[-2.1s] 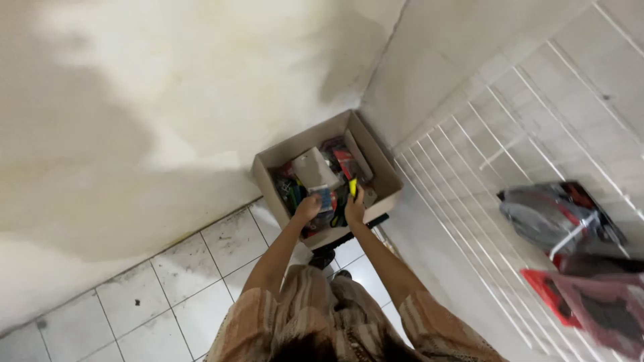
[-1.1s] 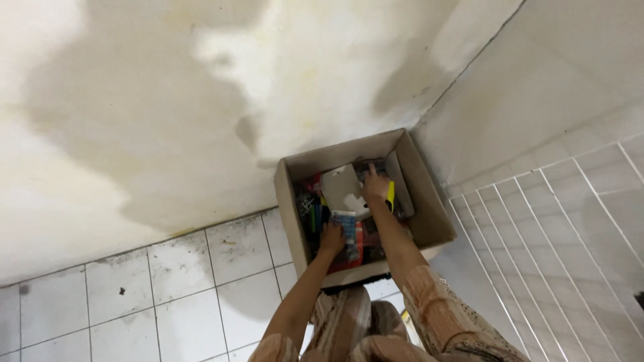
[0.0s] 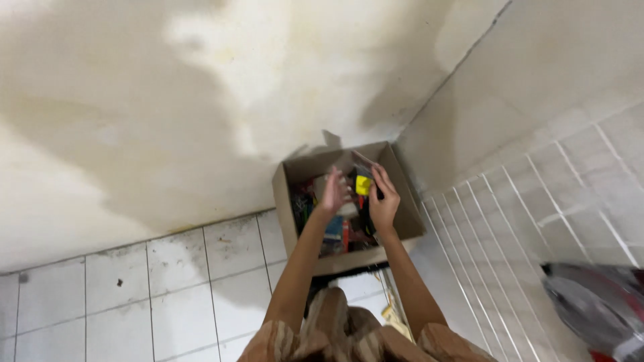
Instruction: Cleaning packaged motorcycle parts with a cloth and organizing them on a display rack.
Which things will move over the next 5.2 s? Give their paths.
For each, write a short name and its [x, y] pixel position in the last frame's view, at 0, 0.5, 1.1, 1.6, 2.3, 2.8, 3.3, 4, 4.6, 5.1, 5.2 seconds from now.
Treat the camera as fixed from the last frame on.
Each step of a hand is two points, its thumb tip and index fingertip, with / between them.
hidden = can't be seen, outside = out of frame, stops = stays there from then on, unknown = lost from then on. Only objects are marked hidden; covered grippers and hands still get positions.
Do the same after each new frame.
yellow and black cleaning cloth: [363, 188] [390, 238] [491, 308] [461, 297] [463, 357] [463, 354] [471, 353] outside outside outside outside
clear and red packet of roller weights: [350, 169] [389, 183] [446, 220] [489, 259] [530, 310] [516, 302] [515, 304] [526, 318] [520, 308] [522, 322] [526, 326]
left hand: [335, 163]/[342, 170] [372, 155]/[398, 140] [428, 211]/[466, 171] [477, 218]/[515, 225] [515, 258]/[566, 280] [507, 249]/[547, 269] [507, 255]/[550, 279] [509, 265]/[558, 286] [504, 254]/[556, 274] [513, 270]/[567, 295] [516, 272]/[569, 297]
right hand: [373, 182]/[371, 165] [398, 230]/[387, 225] [513, 292]/[509, 285] [448, 290]/[463, 275] [488, 334]/[503, 331] [481, 331]/[500, 323] [496, 332]/[511, 326] [478, 339]/[492, 329] [516, 347]/[533, 337] [544, 353]/[555, 345] [553, 352]/[571, 344]

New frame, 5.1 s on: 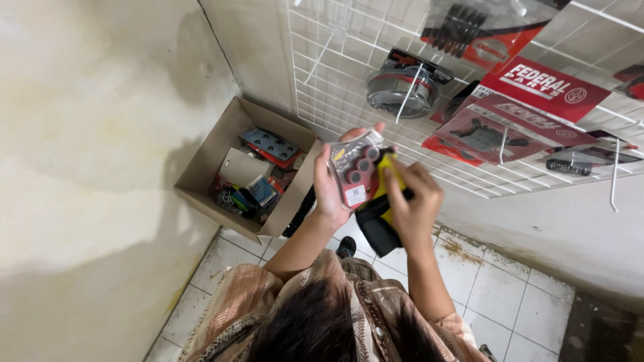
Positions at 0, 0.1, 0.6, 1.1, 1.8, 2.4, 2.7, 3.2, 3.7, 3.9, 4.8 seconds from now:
yellow and black cleaning cloth: [379, 203] [381, 201] [368, 203] [363, 209] [368, 206] [358, 219] [360, 218] [378, 215] [367, 221] [360, 220] [362, 223]
clear and red packet of roller weights: [357, 168] [360, 168] [349, 174] [352, 178] [355, 185] [359, 177] [360, 176] [358, 184] [344, 170] stops
left hand: [326, 145]/[362, 128] [326, 145]/[364, 129] [323, 148]/[361, 130] [333, 150]/[369, 135] [351, 147]/[383, 140] [345, 157]/[378, 142] [341, 154]/[377, 140] [332, 155]/[371, 136] [301, 152]/[336, 134] [304, 153]/[339, 136] [313, 149]/[347, 138]
right hand: [387, 171]/[388, 161] [387, 167]/[390, 153] [371, 165]/[368, 152] [358, 176]/[359, 169] [366, 166]/[369, 159] [349, 183]/[350, 178] [351, 183]/[354, 181] [388, 175]/[388, 171] [373, 195]/[375, 193] [366, 194]/[368, 191] [361, 191]/[366, 188]

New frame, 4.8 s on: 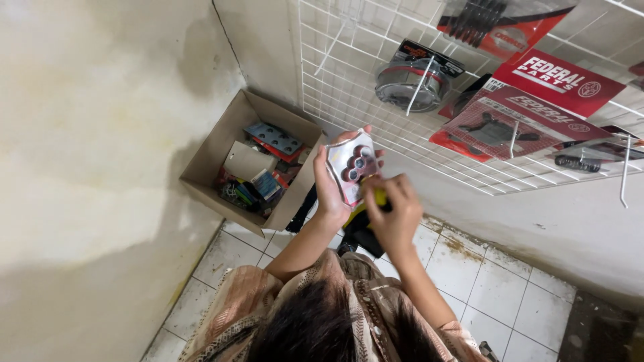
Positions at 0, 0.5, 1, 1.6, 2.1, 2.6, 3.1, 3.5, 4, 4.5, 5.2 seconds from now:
yellow and black cleaning cloth: [366, 219] [377, 207] [379, 193] [373, 208] [371, 206] [364, 217] [371, 226] [344, 195] [332, 210] [343, 205] [358, 200]
clear and red packet of roller weights: [353, 166] [355, 169] [357, 173] [360, 177] [361, 177] [358, 165] [336, 154] [337, 162] [337, 157] [354, 159] [360, 165]
left hand: [319, 144]/[353, 133] [327, 143]/[362, 133] [336, 143]/[371, 134] [353, 144]/[383, 139] [344, 146]/[379, 138] [319, 139]/[349, 130] [312, 145]/[344, 123] [318, 143]/[343, 129] [310, 149]/[339, 124] [326, 147]/[353, 135] [336, 145]/[364, 143]
right hand: [366, 187]/[371, 184] [378, 173]/[379, 165] [378, 149]/[381, 144] [365, 173]/[365, 168] [383, 169]/[379, 156] [367, 195]/[383, 183] [369, 196]/[380, 154] [347, 182]/[346, 159] [335, 198]/[329, 168] [348, 190]/[339, 159] [361, 188]/[346, 158]

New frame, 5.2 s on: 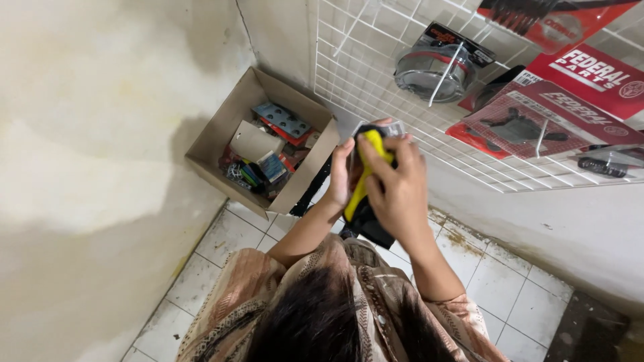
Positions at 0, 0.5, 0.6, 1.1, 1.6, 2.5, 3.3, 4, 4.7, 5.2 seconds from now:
yellow and black cleaning cloth: [368, 186] [366, 195] [360, 197] [374, 180] [356, 186] [360, 191] [411, 201] [393, 168] [392, 181] [399, 189]
clear and red packet of roller weights: [373, 149] [370, 145] [363, 141] [352, 149] [333, 135] [323, 139] [359, 141] [386, 140] [388, 146] [386, 148]
left hand: [350, 126]/[380, 126] [348, 118]/[379, 119] [339, 116]/[374, 110] [338, 124]/[365, 110] [304, 129]/[335, 97] [283, 139]/[318, 96] [319, 126]/[356, 100] [364, 111]/[398, 105] [370, 121]/[397, 111] [364, 131]/[399, 110]
right hand: [373, 174]/[359, 141] [370, 176]/[353, 156] [363, 186]/[347, 173] [378, 162]/[366, 130] [359, 182]/[341, 164] [367, 182]/[354, 152] [417, 177]/[421, 160] [382, 161]/[386, 146] [388, 154]/[390, 145] [397, 145]/[401, 136]

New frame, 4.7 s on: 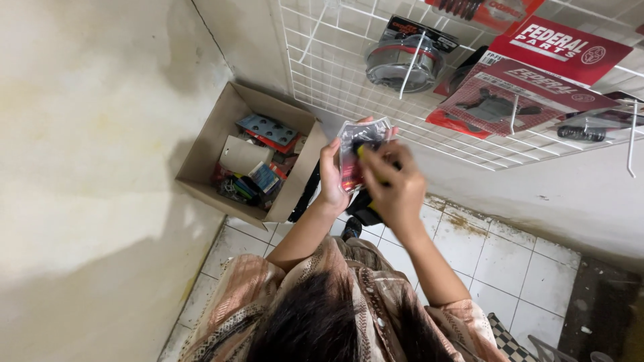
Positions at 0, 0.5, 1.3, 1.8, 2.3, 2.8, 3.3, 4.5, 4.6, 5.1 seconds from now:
yellow and black cleaning cloth: [369, 186] [377, 193] [374, 194] [365, 194] [370, 192] [370, 192] [367, 195] [366, 201] [368, 204] [380, 196]
left hand: [337, 130]/[365, 117] [332, 141]/[366, 116] [324, 141]/[354, 117] [325, 139]/[355, 118] [323, 139]/[355, 116] [324, 139]/[355, 116] [321, 136]/[352, 116] [333, 122]/[363, 109] [336, 127]/[364, 112] [336, 130]/[362, 113]
right hand: [362, 159]/[363, 150] [369, 150]/[371, 141] [367, 156]/[367, 145] [353, 164]/[353, 152] [361, 158]/[363, 147] [362, 156]/[364, 145] [358, 165]/[358, 157] [358, 177]/[360, 150] [360, 175]/[359, 149] [380, 164]/[381, 137]

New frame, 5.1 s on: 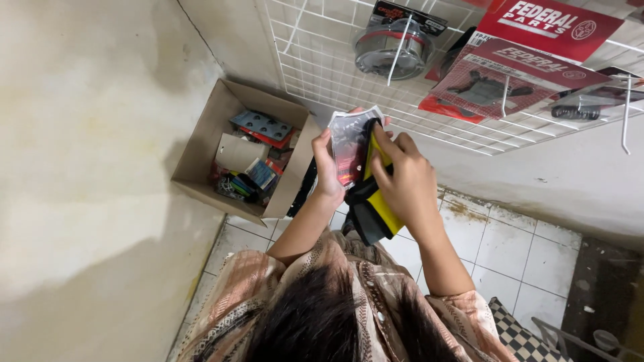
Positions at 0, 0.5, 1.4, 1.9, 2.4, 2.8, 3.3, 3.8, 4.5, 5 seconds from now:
yellow and black cleaning cloth: [374, 189] [371, 201] [376, 191] [395, 158] [386, 157] [351, 198] [369, 176] [367, 173] [388, 178] [391, 184]
clear and red packet of roller weights: [354, 144] [347, 135] [364, 144] [365, 144] [357, 144] [365, 140] [365, 142] [372, 146] [369, 156] [371, 155]
left hand: [327, 123]/[354, 105] [309, 123]/[343, 98] [337, 148]/[365, 97] [345, 153]/[365, 103] [338, 137]/[356, 107] [341, 130]/[358, 102] [338, 136]/[356, 106] [339, 133]/[364, 113] [359, 140]/[379, 113] [355, 138]/[381, 109]
right hand: [374, 156]/[373, 129] [375, 178]/[371, 150] [385, 160]/[385, 163] [398, 147]/[395, 129] [383, 153]/[381, 127] [355, 186]/[349, 166] [373, 163]/[369, 144] [358, 166]/[351, 154] [386, 146]/[383, 143] [389, 152]/[384, 150]

